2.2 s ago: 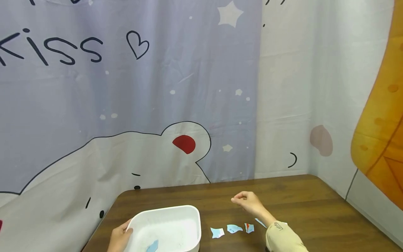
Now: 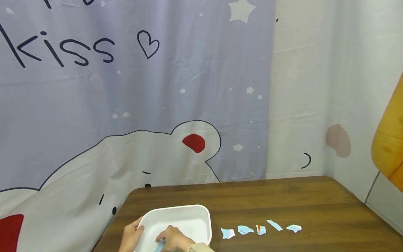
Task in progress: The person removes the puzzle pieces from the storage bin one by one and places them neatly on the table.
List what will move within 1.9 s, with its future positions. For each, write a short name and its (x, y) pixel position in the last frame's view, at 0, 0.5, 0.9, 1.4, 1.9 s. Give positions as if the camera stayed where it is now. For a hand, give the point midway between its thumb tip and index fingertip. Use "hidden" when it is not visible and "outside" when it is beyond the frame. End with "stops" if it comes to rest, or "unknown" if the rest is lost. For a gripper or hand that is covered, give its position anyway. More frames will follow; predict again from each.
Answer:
light blue puzzle piece: (161, 246) (160, 248) (160, 248) (166, 244) (196, 220)

